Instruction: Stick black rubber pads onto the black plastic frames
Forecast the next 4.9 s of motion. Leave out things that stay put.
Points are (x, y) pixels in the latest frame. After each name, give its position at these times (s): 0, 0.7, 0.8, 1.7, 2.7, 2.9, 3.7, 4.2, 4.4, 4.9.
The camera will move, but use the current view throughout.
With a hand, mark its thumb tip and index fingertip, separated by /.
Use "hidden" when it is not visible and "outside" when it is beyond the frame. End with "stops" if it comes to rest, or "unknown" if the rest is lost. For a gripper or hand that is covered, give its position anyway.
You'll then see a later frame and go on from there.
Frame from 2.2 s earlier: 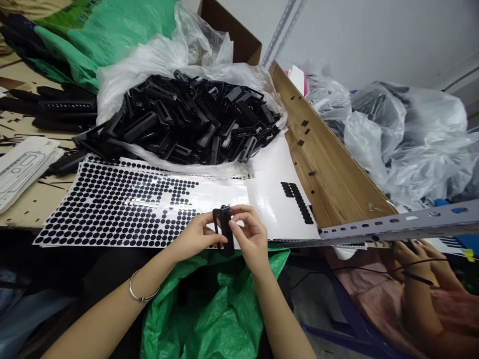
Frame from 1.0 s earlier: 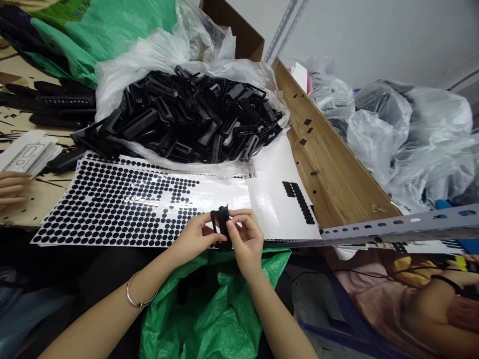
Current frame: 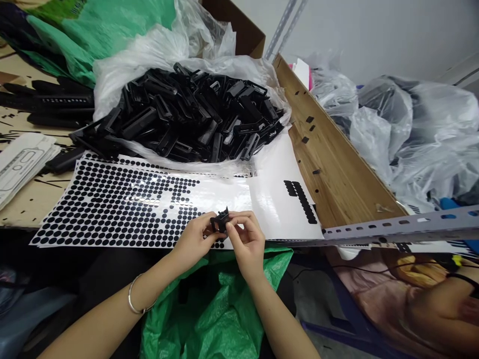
black plastic frame: (220, 221) (221, 222) (219, 224) (219, 223) (219, 305) hidden hidden hidden hidden hidden
black plastic frame: (251, 146) (251, 146) (251, 146) (251, 146) (251, 146) (251, 146) (246, 144) (192, 201) (193, 207) (205, 204)
left hand: (224, 231)/(222, 233) (224, 232)/(222, 231) (226, 234)/(225, 229) (227, 230)/(221, 216) (207, 333)/(217, 312) (202, 313)/(212, 281) (211, 219)/(212, 217) (200, 192)/(201, 181) (192, 186)/(199, 180) (209, 201)/(212, 187)
right hand: (229, 222)/(227, 227) (228, 222)/(230, 231) (226, 221)/(231, 233) (235, 222)/(237, 204) (256, 200)/(245, 179) (244, 159)/(244, 154) (235, 156)/(239, 148) (212, 215)/(205, 213) (205, 215)/(201, 215) (227, 198)/(227, 201)

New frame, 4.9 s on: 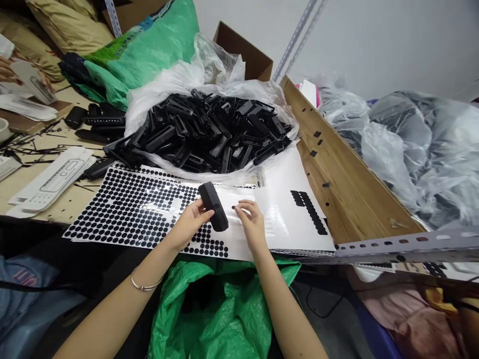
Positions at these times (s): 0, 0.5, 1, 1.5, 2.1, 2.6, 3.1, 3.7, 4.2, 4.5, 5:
black plastic frame: (213, 206) (222, 212) (222, 212) (219, 212) (226, 216) (223, 215) (225, 214) (221, 211) (214, 208) stops
round black rubber pad: (234, 207) (228, 216) (228, 217) (226, 216) hidden hidden hidden hidden hidden hidden hidden
rectangular black rubber pad: hidden hidden hidden hidden hidden hidden (310, 211) (256, 218) (237, 223) hidden hidden
left hand: (217, 208)/(220, 196) (226, 219)/(229, 208) (228, 218)/(229, 208) (227, 220)/(227, 210) (227, 226)/(228, 218) (220, 221)/(218, 215) (223, 221)/(222, 215) (223, 217)/(217, 210) (222, 218)/(215, 211) stops
right hand: (234, 207)/(234, 210) (230, 214)/(230, 218) (230, 214)/(230, 218) (228, 214)/(228, 218) (223, 220)/(220, 209) (299, 206)/(301, 201) (304, 208)/(307, 211) (263, 218)/(262, 223) (238, 221)/(239, 229) stops

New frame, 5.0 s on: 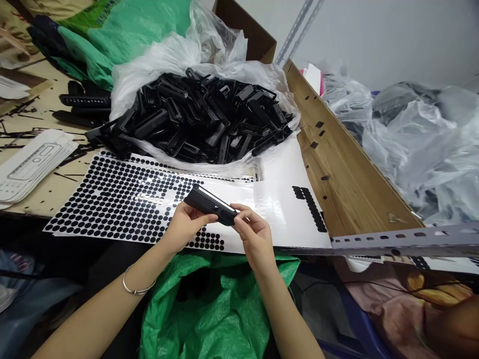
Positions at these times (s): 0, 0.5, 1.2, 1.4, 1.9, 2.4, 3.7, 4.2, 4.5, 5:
black plastic frame: (211, 205) (211, 206) (211, 207) (211, 207) (211, 208) (209, 207) (193, 203) (215, 269) (211, 289) hidden
black plastic frame: (223, 149) (223, 149) (223, 149) (223, 149) (223, 149) (223, 149) (223, 149) (223, 149) (243, 155) (219, 210)
left hand: (219, 214)/(214, 208) (220, 217)/(212, 207) (221, 219)/(214, 210) (222, 219)/(212, 210) (224, 225)/(211, 210) (218, 218)/(211, 210) (197, 206)/(195, 195) (211, 292)/(225, 263) (192, 298)/(224, 263) (222, 225)/(225, 206)
right hand: (235, 216)/(237, 223) (235, 217)/(239, 225) (235, 217)/(238, 226) (235, 217)/(238, 226) (234, 219)/(239, 227) (231, 218)/(236, 228) (214, 166)/(218, 157) (218, 166)/(217, 155) (237, 171)/(235, 166) (233, 231)/(232, 212)

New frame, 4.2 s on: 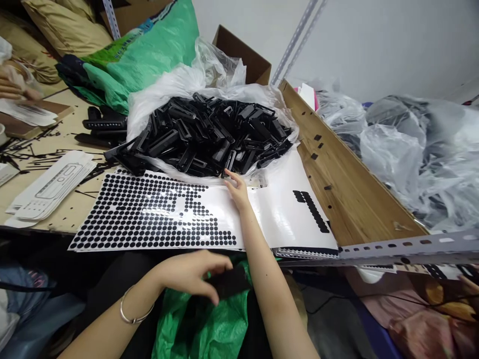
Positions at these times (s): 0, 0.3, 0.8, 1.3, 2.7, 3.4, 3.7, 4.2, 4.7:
black plastic frame: (229, 282) (223, 304) hidden hidden hidden hidden hidden hidden hidden
black plastic frame: (231, 162) (249, 170) (231, 223) (224, 224) (236, 229) (228, 222) (232, 227) (227, 224) (223, 222)
rectangular black rubber pad: hidden hidden hidden hidden hidden (309, 204) (306, 204) (317, 211) (247, 236)
left hand: (227, 306)/(238, 276) (205, 315)/(235, 277) (234, 238)/(235, 218) (229, 229)/(226, 215) (244, 241)/(239, 229) (236, 237)/(231, 221) (237, 242)/(234, 231) (231, 231)/(229, 226) (232, 232)/(227, 227)
right hand: (224, 179)/(223, 170) (244, 185)/(241, 180) (244, 244)/(242, 224) (237, 242)/(238, 247) (243, 232)/(255, 229) (308, 207)/(305, 201) (301, 206)/(301, 204) (323, 212)/(319, 213) (247, 235)/(247, 243)

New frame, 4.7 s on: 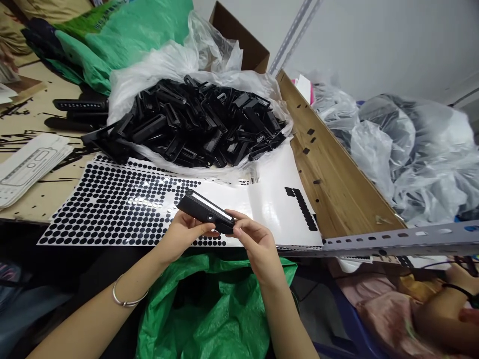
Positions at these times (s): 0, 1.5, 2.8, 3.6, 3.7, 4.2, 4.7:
left hand: (218, 223)/(213, 218) (217, 224)/(212, 218) (218, 226)/(211, 218) (220, 226)/(212, 217) (219, 224)/(212, 215) (217, 223)/(211, 211) (215, 223)/(204, 212)

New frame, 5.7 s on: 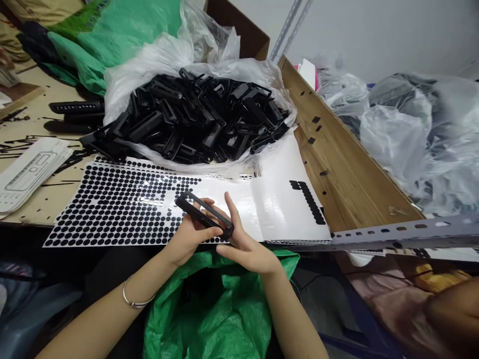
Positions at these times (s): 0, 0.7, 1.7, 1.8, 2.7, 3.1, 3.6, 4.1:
black plastic frame: hidden hidden hidden (238, 156) (200, 210) (216, 219) (215, 213) (213, 210)
right hand: (223, 245)/(224, 190) (245, 169)/(237, 159) (242, 160)/(238, 152) (235, 161)/(230, 157) (222, 215)/(218, 217) (218, 217)/(213, 220) (225, 213)/(225, 215) (221, 210)/(221, 214)

